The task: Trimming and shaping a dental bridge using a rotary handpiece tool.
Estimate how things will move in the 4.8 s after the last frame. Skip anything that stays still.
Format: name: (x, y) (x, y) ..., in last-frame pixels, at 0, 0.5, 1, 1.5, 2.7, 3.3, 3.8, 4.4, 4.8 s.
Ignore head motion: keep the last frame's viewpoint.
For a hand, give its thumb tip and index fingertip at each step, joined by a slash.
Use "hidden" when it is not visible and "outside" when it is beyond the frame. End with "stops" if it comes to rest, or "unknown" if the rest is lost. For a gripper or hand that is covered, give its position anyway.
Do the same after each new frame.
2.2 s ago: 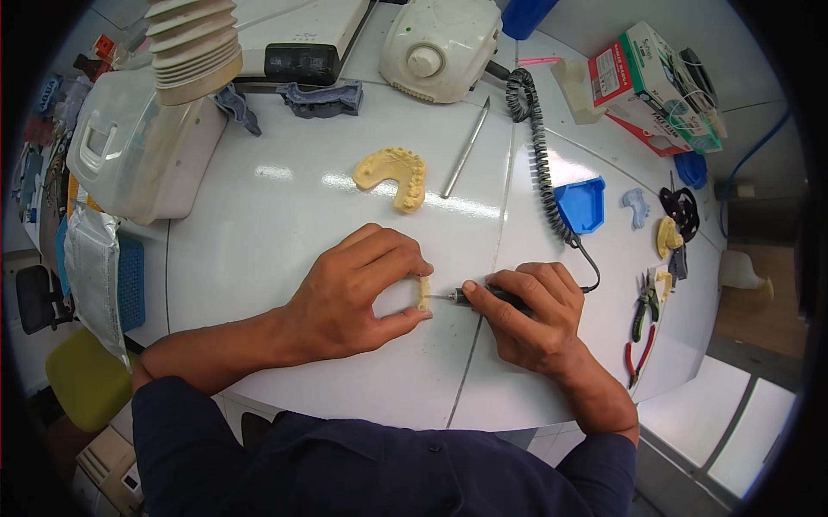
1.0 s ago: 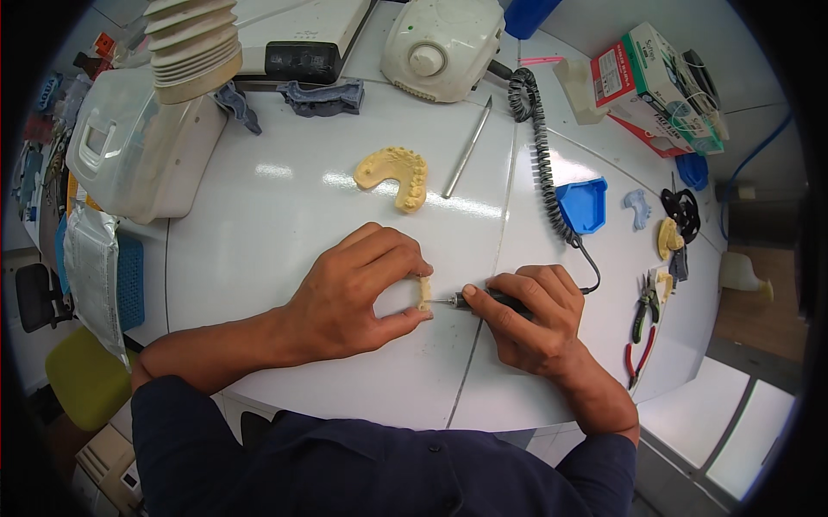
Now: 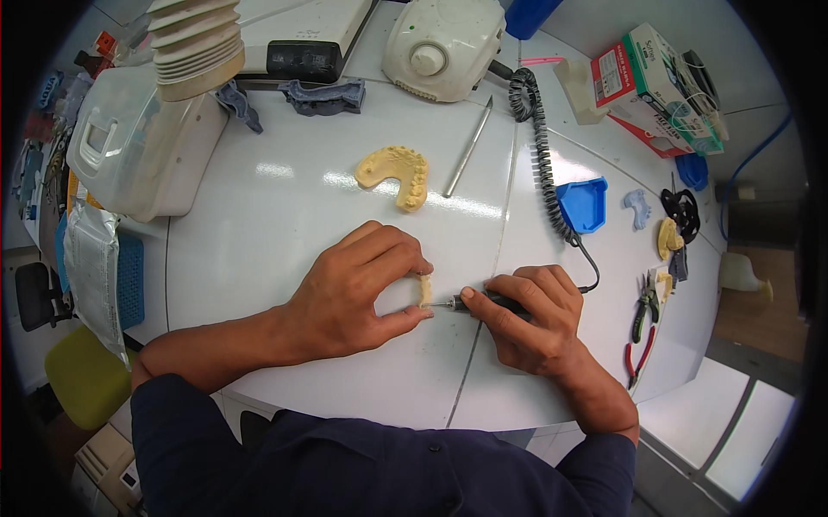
small ivory dental bridge: (426, 290) (425, 289) (425, 289) (425, 289) (432, 261) (431, 258) (434, 257) (416, 247) (422, 254)
black rotary handpiece with coiled cord: (490, 304) (491, 303) (492, 302) (493, 301) (509, 260) (508, 257) (505, 260) (503, 270) (494, 289)
left hand: (420, 314)/(423, 274) (418, 313)/(422, 273) (420, 315)/(423, 275) (419, 315)/(422, 273) (415, 267)/(438, 242) (411, 263)/(430, 251) (406, 264)/(431, 257) (392, 248)/(423, 232) (408, 245)/(413, 238)
right hand: (496, 314)/(467, 289) (496, 313)/(467, 288) (497, 312)/(469, 288) (494, 308)/(470, 287) (503, 267)/(507, 250) (502, 262)/(506, 248) (498, 265)/(505, 251) (496, 277)/(501, 255) (482, 296)/(488, 272)

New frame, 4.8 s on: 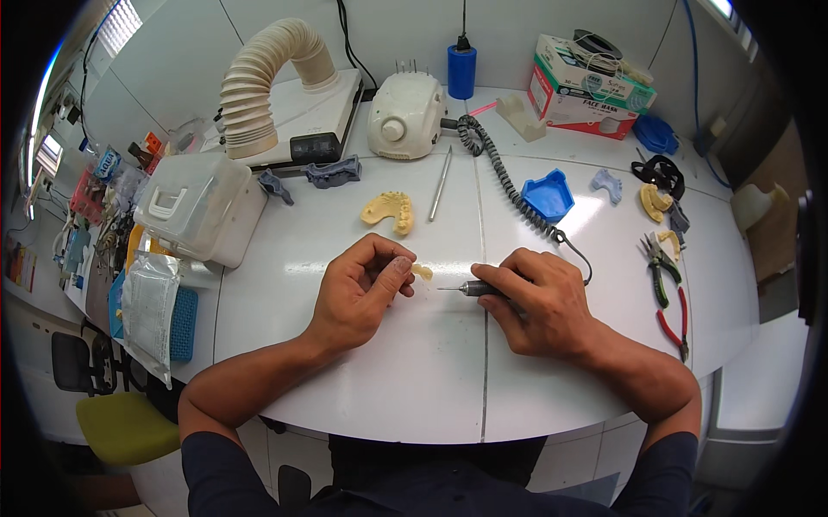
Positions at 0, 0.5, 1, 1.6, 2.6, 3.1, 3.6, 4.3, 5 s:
small ivory dental bridge: (420, 270) (421, 268) (430, 275) (447, 288) (455, 294) (439, 271) (439, 271) (430, 267) (430, 270)
black rotary handpiece with coiled cord: (492, 290) (492, 288) (496, 282) (503, 285) (508, 285) (507, 282) stops
left hand: (405, 261)/(412, 260) (408, 263)/(409, 260) (422, 287)/(413, 275) (439, 308)/(441, 292) (445, 312)/(447, 301) (428, 280)/(439, 282) (428, 282)/(439, 282) (423, 279)/(441, 251) (424, 279)/(441, 258)
right hand: (485, 301)/(480, 274) (485, 300)/(482, 274) (488, 295)/(492, 275) (495, 295)/(497, 275) (501, 295)/(501, 277) (497, 293)/(500, 273) stops

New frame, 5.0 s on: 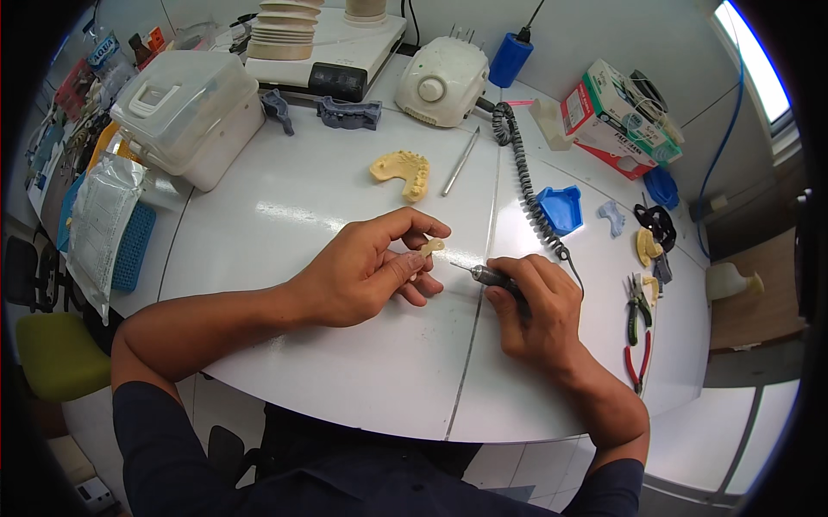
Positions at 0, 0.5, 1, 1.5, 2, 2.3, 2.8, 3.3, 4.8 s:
small ivory dental bridge: (432, 247) (434, 250) (435, 251) (444, 271) (454, 280) (457, 283) (457, 281) (458, 284) (442, 254)
left hand: (425, 256)/(445, 237) (427, 262)/(441, 250) (429, 264)/(442, 248) (432, 296)/(442, 268) (447, 302)/(445, 281) (448, 306)/(447, 287) (449, 303)/(447, 286) (448, 304)/(448, 287) (431, 268)/(438, 264)

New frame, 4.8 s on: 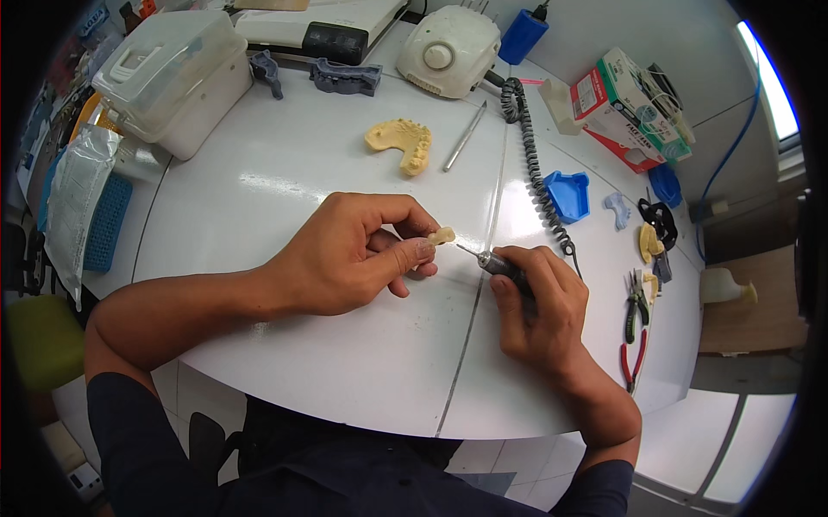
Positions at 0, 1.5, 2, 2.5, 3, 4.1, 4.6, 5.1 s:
small ivory dental bridge: (441, 237) (452, 274) (461, 274) stops
black rotary handpiece with coiled cord: (505, 268) (509, 283) stops
left hand: (428, 252)/(435, 247) (447, 294)/(443, 273) (455, 293)/(450, 272) stops

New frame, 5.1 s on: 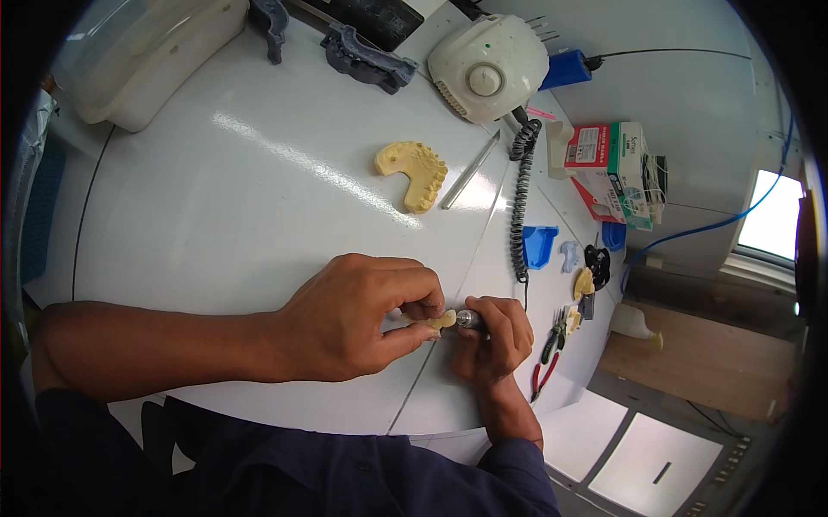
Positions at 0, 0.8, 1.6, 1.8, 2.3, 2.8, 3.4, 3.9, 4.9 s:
small ivory dental bridge: (441, 319) (442, 320) (444, 318) (444, 316) (445, 315) (444, 318) (444, 315) (443, 314) (416, 272)
black rotary handpiece with coiled cord: (474, 319) (473, 318) (474, 318) (474, 317) (475, 314) (475, 315) (475, 316) (473, 316) (496, 292)
left hand: (431, 333)/(429, 316) (432, 333)/(428, 316) (436, 334)/(427, 316) (438, 334)/(426, 315) (439, 334)/(426, 314) (433, 333)/(427, 314) (436, 331)/(428, 313) (432, 329)/(427, 311) (416, 288)/(415, 270)

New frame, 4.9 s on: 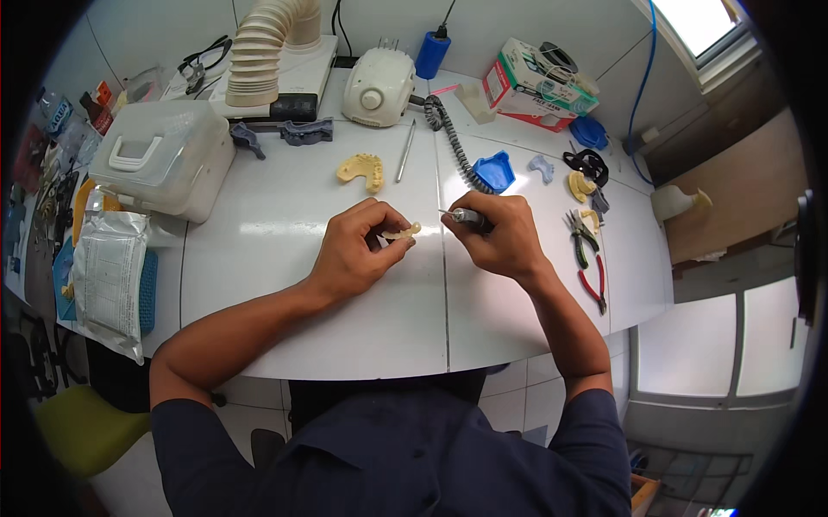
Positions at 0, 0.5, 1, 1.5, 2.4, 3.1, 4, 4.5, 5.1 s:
small ivory dental bridge: (404, 233) (405, 235) (407, 228) (409, 230) (420, 231) (419, 241) (421, 235) (426, 241) (429, 245)
black rotary handpiece with coiled cord: (472, 218) (447, 221) (463, 217) (453, 228) (466, 231) (458, 235) (461, 235) (460, 239) hidden
left hand: (409, 243)/(403, 233) (408, 246)/(402, 235) (412, 239)/(400, 234) (417, 238)/(402, 232) (421, 248)/(415, 226) (424, 254)/(419, 228) (426, 251)/(424, 234) (428, 260)/(423, 241) (432, 263)/(422, 243)
right hand: (451, 221)/(458, 210) (423, 229)/(435, 229) (448, 222)/(459, 219) (442, 233)/(454, 227) (448, 233)/(463, 227) (442, 238)/(457, 230) stops

